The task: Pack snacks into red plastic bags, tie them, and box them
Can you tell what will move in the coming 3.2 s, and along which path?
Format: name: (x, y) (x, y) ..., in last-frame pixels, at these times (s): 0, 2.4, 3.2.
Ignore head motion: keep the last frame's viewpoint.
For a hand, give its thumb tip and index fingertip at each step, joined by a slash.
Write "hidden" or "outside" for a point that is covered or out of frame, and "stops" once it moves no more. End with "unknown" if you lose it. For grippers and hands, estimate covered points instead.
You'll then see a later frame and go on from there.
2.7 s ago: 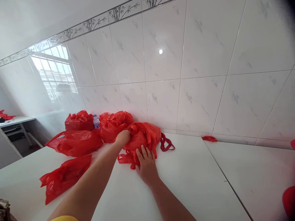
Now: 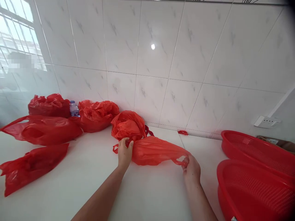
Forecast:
red plastic bag: (156, 151) (163, 159) (161, 165)
left hand: (134, 140)/(132, 139) (152, 151)/(152, 146) (162, 191)/(165, 193)
right hand: (187, 156)/(188, 157) (170, 164)/(170, 170) (167, 167)/(167, 160)

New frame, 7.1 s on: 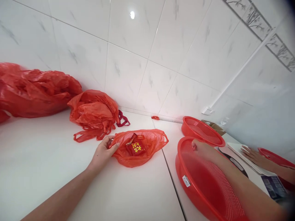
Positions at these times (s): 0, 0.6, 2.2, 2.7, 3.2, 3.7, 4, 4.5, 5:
red plastic bag: (137, 147) (136, 149) (128, 150) (133, 142) (132, 147) (132, 149) (131, 151) (134, 153) (131, 152)
left hand: (121, 142)/(118, 139) (118, 144)/(117, 139) (115, 147)/(116, 135) (122, 128)/(122, 128) (122, 130)/(127, 131) (120, 129)/(124, 131) (121, 129)/(123, 131) (135, 142)/(130, 126) (127, 131)/(132, 137)
right hand: (194, 147)/(194, 146) (159, 138)/(158, 124) (147, 140)/(150, 125) (149, 128)/(149, 128) (147, 128)/(140, 128) (147, 128)/(142, 130) unknown

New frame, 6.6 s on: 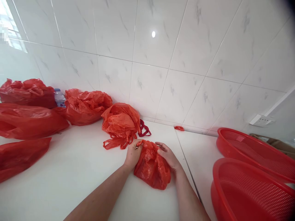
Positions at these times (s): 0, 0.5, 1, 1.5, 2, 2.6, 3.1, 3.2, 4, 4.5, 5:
red plastic bag: (152, 166) (156, 165) (156, 152) (153, 166) (95, 175) (50, 157) stops
red plastic bag: hidden hidden hidden hidden hidden hidden (122, 121) (122, 121) (140, 105) (156, 145) (154, 145)
left hand: (142, 144)/(146, 144) (146, 152)/(151, 149) (136, 141)/(136, 140) (157, 167)/(156, 145) (96, 167)/(103, 157) (92, 141)/(92, 130) (122, 125)/(121, 122) (120, 119)/(117, 122) (127, 110)/(124, 116) (146, 154)/(150, 156) (139, 145)/(141, 137)
right hand: (158, 150)/(156, 144) (163, 148)/(160, 143) (178, 144)/(178, 141) (155, 154)/(153, 158) (162, 146)/(160, 144) (157, 148)/(156, 146) (157, 148)/(154, 147) (156, 148)/(154, 147) (155, 145)/(153, 149) (156, 150)/(154, 144) (170, 144)/(169, 143)

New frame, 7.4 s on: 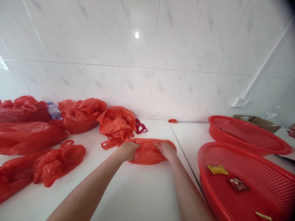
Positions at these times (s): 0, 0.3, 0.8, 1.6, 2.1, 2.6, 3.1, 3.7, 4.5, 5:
red plastic bag: (148, 152) (150, 149) (148, 152) (142, 151) (147, 152) (147, 152) (149, 153) (150, 155) (147, 153) (149, 152)
bunch of yellow and red snack packets: (232, 180) (232, 180) (232, 180) (232, 180) (232, 180) (235, 181) (215, 168) (220, 161) (151, 155) (151, 155)
left hand: (131, 158)/(137, 151) (149, 163)/(153, 155) (150, 168)/(154, 170) (130, 145)/(128, 147) (133, 148)/(130, 146) (134, 151)/(132, 147) (134, 151)/(133, 148) (133, 150)/(133, 148) stops
right hand: (156, 143)/(158, 146) (152, 148)/(157, 143) (155, 148)/(158, 144) (142, 160)/(140, 150) unknown

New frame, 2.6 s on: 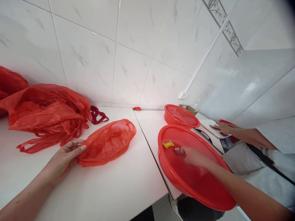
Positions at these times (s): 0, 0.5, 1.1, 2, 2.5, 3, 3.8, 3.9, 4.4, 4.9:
bunch of yellow and red snack packets: (177, 150) (166, 144) (169, 139) (112, 146) stops
left hand: (86, 146)/(85, 142) (87, 147)/(86, 143) (85, 146)/(85, 144) (83, 145)/(84, 143) (84, 144)/(85, 142) (84, 145)/(85, 143) (81, 145)/(83, 144) (81, 145)/(83, 144) stops
right hand: (182, 154)/(181, 152) (163, 145)/(165, 140) (165, 133)/(166, 130) (130, 124)/(131, 125) unknown

